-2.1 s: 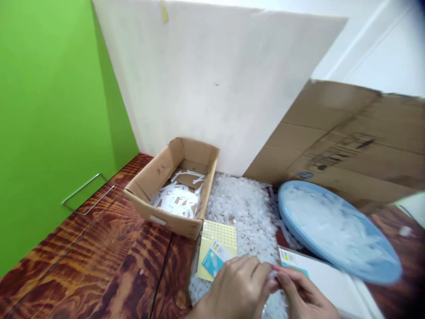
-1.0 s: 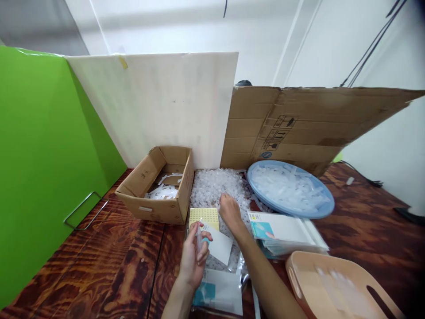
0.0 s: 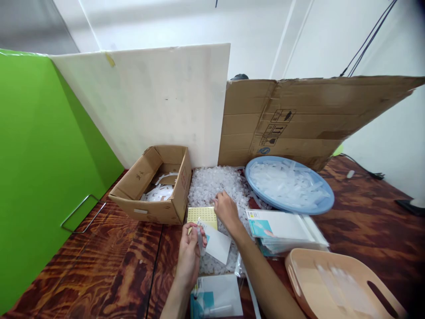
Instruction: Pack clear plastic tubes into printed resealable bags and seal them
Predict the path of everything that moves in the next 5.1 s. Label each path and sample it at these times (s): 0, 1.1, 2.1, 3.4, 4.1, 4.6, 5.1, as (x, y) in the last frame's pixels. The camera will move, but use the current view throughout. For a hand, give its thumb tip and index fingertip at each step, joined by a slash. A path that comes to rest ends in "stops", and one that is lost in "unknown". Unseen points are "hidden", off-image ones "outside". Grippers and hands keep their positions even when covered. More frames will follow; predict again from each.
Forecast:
clear plastic tube: (199, 236) (216, 237) (220, 259) (214, 256) (216, 248) (222, 244) (222, 251)
left hand: (197, 227)/(197, 227) (211, 226)/(209, 229) (227, 233)/(222, 238) (215, 232)/(220, 236) (215, 237)/(212, 243) (219, 245)/(217, 236) (227, 255)/(224, 246)
right hand: (217, 200)/(215, 200) (231, 230)/(225, 222) (237, 222)/(234, 213) (230, 237)/(225, 234) (228, 237)/(224, 234) (232, 241)/(232, 238) (231, 247)/(230, 252)

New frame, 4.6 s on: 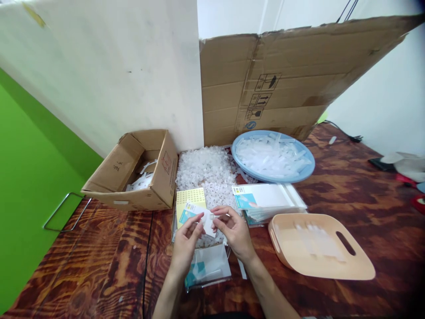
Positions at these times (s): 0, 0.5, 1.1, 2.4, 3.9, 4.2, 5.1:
printed resealable bag: (209, 267) (209, 267) (209, 267) (210, 265) (226, 268) (222, 287) (237, 266)
clear plastic tube: (207, 222) (205, 229) (207, 232) (238, 248) hidden hidden hidden
left hand: (203, 223)/(203, 215) (210, 231)/(207, 224) (195, 227)/(203, 229) (199, 256)/(199, 259) (218, 240)/(228, 228) (221, 226)/(227, 223) (121, 169)/(123, 166)
right hand: (215, 218)/(215, 215) (214, 223)/(214, 228) (215, 230)/(213, 234) (240, 246)/(237, 239) (223, 216)/(223, 214) (219, 230)/(213, 226) (228, 216)/(222, 212)

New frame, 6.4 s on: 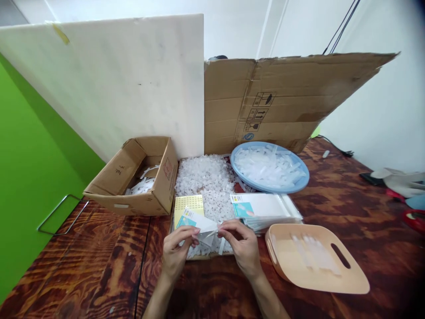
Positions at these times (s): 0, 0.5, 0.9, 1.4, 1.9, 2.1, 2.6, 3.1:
printed resealable bag: (207, 239) (209, 250) (210, 259) (207, 255) (206, 256) (206, 256) (207, 258) (209, 260)
left hand: (193, 234)/(198, 232) (198, 275)/(201, 276) (199, 282)/(200, 286) (199, 283)/(198, 287) (198, 279)/(196, 288) (199, 277)/(197, 289) (199, 274)/(200, 292) (209, 274)/(206, 277)
right hand: (220, 228)/(220, 231) (228, 269)/(227, 276) (226, 281)/(227, 284) (223, 274)/(227, 283) (221, 272)/(225, 283) (221, 271)/(225, 282) (222, 263)/(226, 281) (221, 271)/(229, 261)

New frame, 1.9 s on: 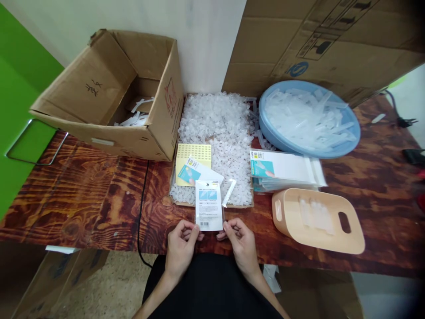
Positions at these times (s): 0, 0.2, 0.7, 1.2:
left hand: (199, 225)/(196, 230) (200, 223)/(197, 231) (200, 220)/(199, 233) (213, 224)/(208, 225)
right hand: (225, 223)/(225, 230) (224, 221)/(226, 229) (226, 215)/(227, 228) (226, 223)/(233, 214)

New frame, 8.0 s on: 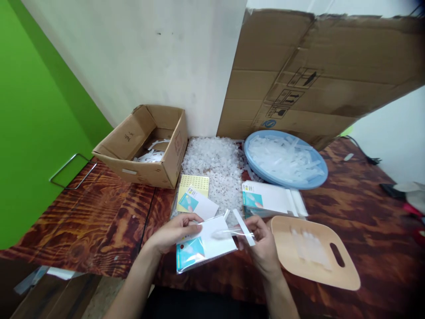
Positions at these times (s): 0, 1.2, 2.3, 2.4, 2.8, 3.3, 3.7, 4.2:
clear plastic tube: (224, 234) hidden (206, 258) stops
clear plastic tube: hidden hidden hidden hidden hidden hidden (278, 155) (211, 223)
left hand: (205, 228)/(205, 227) (198, 237)/(198, 232) (204, 164)/(206, 160) (204, 164)/(207, 161) (209, 188)/(205, 189) (195, 205)/(190, 203) (187, 217)/(190, 213) (208, 219)/(214, 219)
right hand: (239, 232)/(244, 229) (241, 226)/(233, 214) (219, 188)/(215, 187) (221, 187)/(218, 187) (235, 196)/(234, 197) (279, 160)/(274, 157) (272, 160)/(270, 156) (202, 224)/(200, 224)

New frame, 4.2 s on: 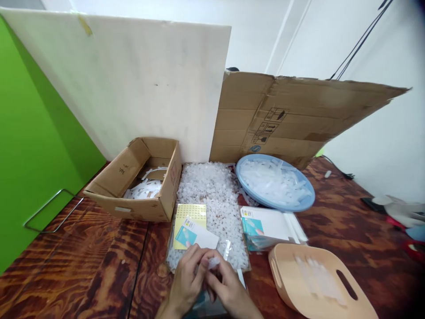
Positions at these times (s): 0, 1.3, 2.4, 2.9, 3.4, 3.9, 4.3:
clear plastic tube: (213, 263) (204, 266) (239, 258) (225, 250) (211, 254) (219, 259) (215, 258)
left hand: (209, 258)/(215, 257) (205, 267)/(203, 280) (237, 260)/(233, 285) (221, 240)/(228, 259) (209, 250)/(207, 245) (215, 266)/(215, 255) (212, 261)/(210, 257)
right hand: (203, 266)/(201, 265) (216, 253)/(213, 251) (250, 246)/(247, 253) (233, 237)/(224, 238) (216, 259)/(216, 256) (223, 253)/(223, 257) (221, 255)/(223, 257)

